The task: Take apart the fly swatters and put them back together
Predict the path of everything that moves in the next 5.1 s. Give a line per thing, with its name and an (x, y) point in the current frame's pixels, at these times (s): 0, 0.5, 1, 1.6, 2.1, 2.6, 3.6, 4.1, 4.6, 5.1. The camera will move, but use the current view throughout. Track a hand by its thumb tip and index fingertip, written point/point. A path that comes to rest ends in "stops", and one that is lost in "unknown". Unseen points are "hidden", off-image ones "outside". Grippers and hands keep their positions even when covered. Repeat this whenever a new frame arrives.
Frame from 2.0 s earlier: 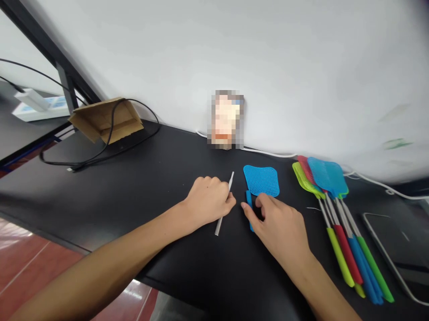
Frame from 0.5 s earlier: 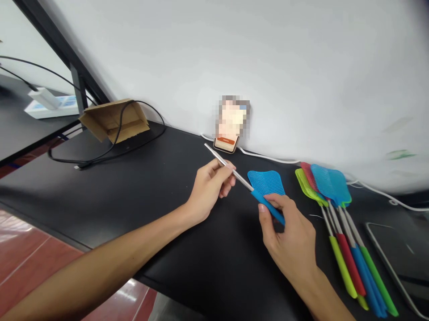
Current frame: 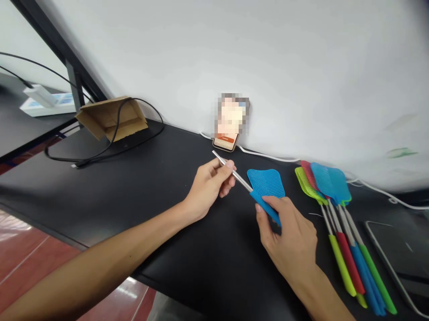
telescopic metal rod: (233, 171) (234, 175) (236, 176) (263, 207) (307, 207) (309, 209) (303, 215) (258, 207) (242, 185) (244, 197)
blue swatter handle grip: (266, 207) (265, 210) (263, 222) (209, 239) (206, 235) (200, 229) (203, 240) (210, 245) (219, 227) (211, 233)
left hand: (237, 162)/(235, 173) (243, 171)/(239, 179) (245, 174)/(243, 184) (266, 206)/(259, 226) (269, 215)/(249, 231) (263, 221)/(243, 235) (269, 223)/(248, 238) (262, 204)/(256, 224) (246, 177)/(250, 192) (254, 189)/(260, 196)
right hand: (260, 208)/(262, 202) (260, 210)/(257, 203) (257, 206)/(246, 218) (278, 198)/(269, 198) (370, 183)/(365, 193) (382, 190)/(385, 202) unknown

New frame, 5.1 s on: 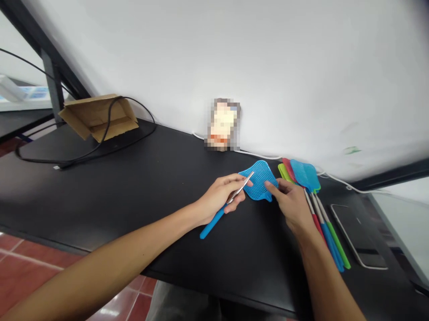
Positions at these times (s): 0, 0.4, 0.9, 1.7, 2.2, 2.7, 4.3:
blue mesh swatter head: (259, 180) (295, 160) (290, 161) (292, 163) (284, 164) (279, 161) (293, 186)
telescopic metal rod: (240, 189) (249, 197) (249, 199) (247, 200) (247, 193) (239, 194) (251, 201)
left hand: (248, 182)/(253, 187) (258, 190)/(265, 198) (258, 192)/(268, 195) (256, 192)/(267, 196) (256, 190)/(265, 191) (252, 185)/(252, 198) (255, 202)/(254, 216)
right hand: (267, 180)/(271, 190) (289, 177)/(289, 187) (281, 181)/(280, 189) (279, 182)/(277, 189) (275, 185)/(273, 193) (296, 178)/(263, 191) (274, 192)/(273, 200)

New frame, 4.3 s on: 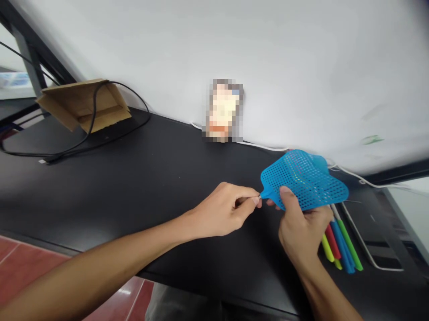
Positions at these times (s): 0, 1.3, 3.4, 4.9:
blue mesh swatter head: (303, 182) (318, 166) (176, 138) (60, 67)
telescopic metal rod: (253, 198) (326, 199) (156, 169) (50, 135)
bunch of colorful fly swatters: (335, 220) (323, 202) (143, 171) (130, 161)
left hand: (258, 199)/(256, 216) (256, 203)/(258, 206) (150, 169)/(150, 154) (50, 152)/(67, 170)
right hand: (279, 188)/(278, 197) (312, 205)/(328, 205) (157, 186)/(152, 170) (158, 220)/(144, 210)

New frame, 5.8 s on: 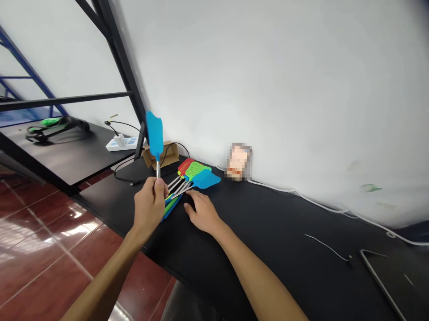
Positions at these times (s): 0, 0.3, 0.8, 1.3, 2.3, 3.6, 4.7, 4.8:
blue mesh swatter head: (155, 134) (199, 140) (239, 164) (199, 145) (271, 192) (315, 197) (281, 203) (281, 203)
telescopic metal rod: (158, 171) (207, 185) (252, 199) (220, 170) (245, 241) (236, 245) (265, 239) (259, 240)
blue swatter handle grip: (192, 222) (211, 225) (265, 224) (268, 222) hidden (275, 211) (269, 223) (262, 227)
left hand: (161, 180)/(165, 191) (210, 192)/(214, 193) (259, 204)/(262, 209) (223, 166)/(223, 169) (261, 218)/(263, 228) (263, 227)/(257, 239) (259, 233)/(242, 232) (260, 236)/(242, 235)
right hand: (186, 205)/(184, 193) (213, 208)/(207, 214) (264, 216)/(256, 225) (261, 220)/(259, 221) (277, 207)/(276, 216) (316, 202)/(308, 208) (266, 224)/(273, 228) (262, 226)/(269, 234)

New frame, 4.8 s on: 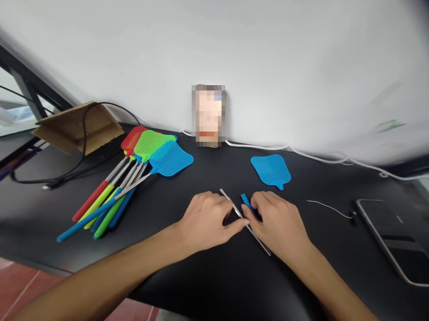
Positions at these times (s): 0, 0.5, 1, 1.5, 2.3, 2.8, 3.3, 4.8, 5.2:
telescopic metal rod: (245, 222) (218, 202) (221, 185) (206, 169) (216, 178) (219, 184) (222, 185) (267, 203) (241, 211)
blue swatter handle grip: (249, 205) (250, 205) (251, 201) (256, 204) (256, 205) (255, 212) (244, 236) (189, 251) (191, 254)
left hand: (247, 221)/(224, 223) (223, 194)/(212, 200) (225, 181)/(219, 192) (210, 163)/(208, 171) (232, 185)/(229, 187) (229, 183)/(228, 190) (231, 183)/(229, 199) (250, 216)/(234, 231) (247, 210)/(235, 229)
right hand: (248, 204)/(258, 212) (248, 205)/(258, 215) (249, 203)/(251, 204) (251, 206)/(251, 201) (250, 207)/(250, 202) (250, 213)/(246, 206) (242, 210)/(241, 220) (298, 176)/(300, 193) (259, 192)/(251, 204)

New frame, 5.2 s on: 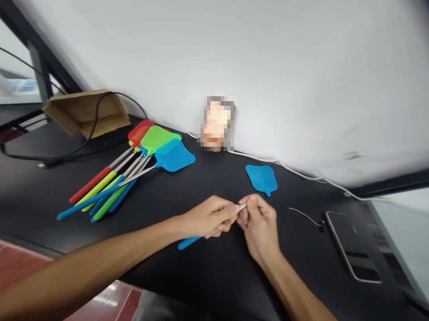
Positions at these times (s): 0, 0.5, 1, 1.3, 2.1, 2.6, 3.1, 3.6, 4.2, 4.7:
blue mesh swatter head: (261, 178) (261, 178) (261, 178) (261, 178) (266, 178) (277, 170) (276, 172) (275, 172) (281, 186) (273, 190)
telescopic metal rod: (236, 210) (290, 207) (248, 205) (240, 208) (240, 202) (233, 206) (235, 206) (233, 206) (234, 207) (239, 213)
blue swatter handle grip: (190, 241) (192, 233) (193, 238) (199, 242) (205, 235) (200, 235) (199, 234) (196, 234) hidden hidden
left hand: (243, 206)/(230, 223) (250, 218)/(229, 231) (245, 207)/(231, 225) (245, 202)/(233, 221) (247, 203)/(247, 206) (243, 203)/(246, 205) (244, 203)/(247, 206) (243, 203)/(252, 208) (244, 208)/(252, 211) (245, 212)/(250, 220)
right hand: (255, 193)/(246, 204) (358, 184)/(353, 194) (281, 181)/(272, 194) (254, 191)/(241, 200) (264, 180)/(274, 186) (274, 185)/(270, 189) (270, 187)/(267, 193) (266, 189)/(264, 196) (265, 202)/(258, 213) (262, 199)/(257, 187)

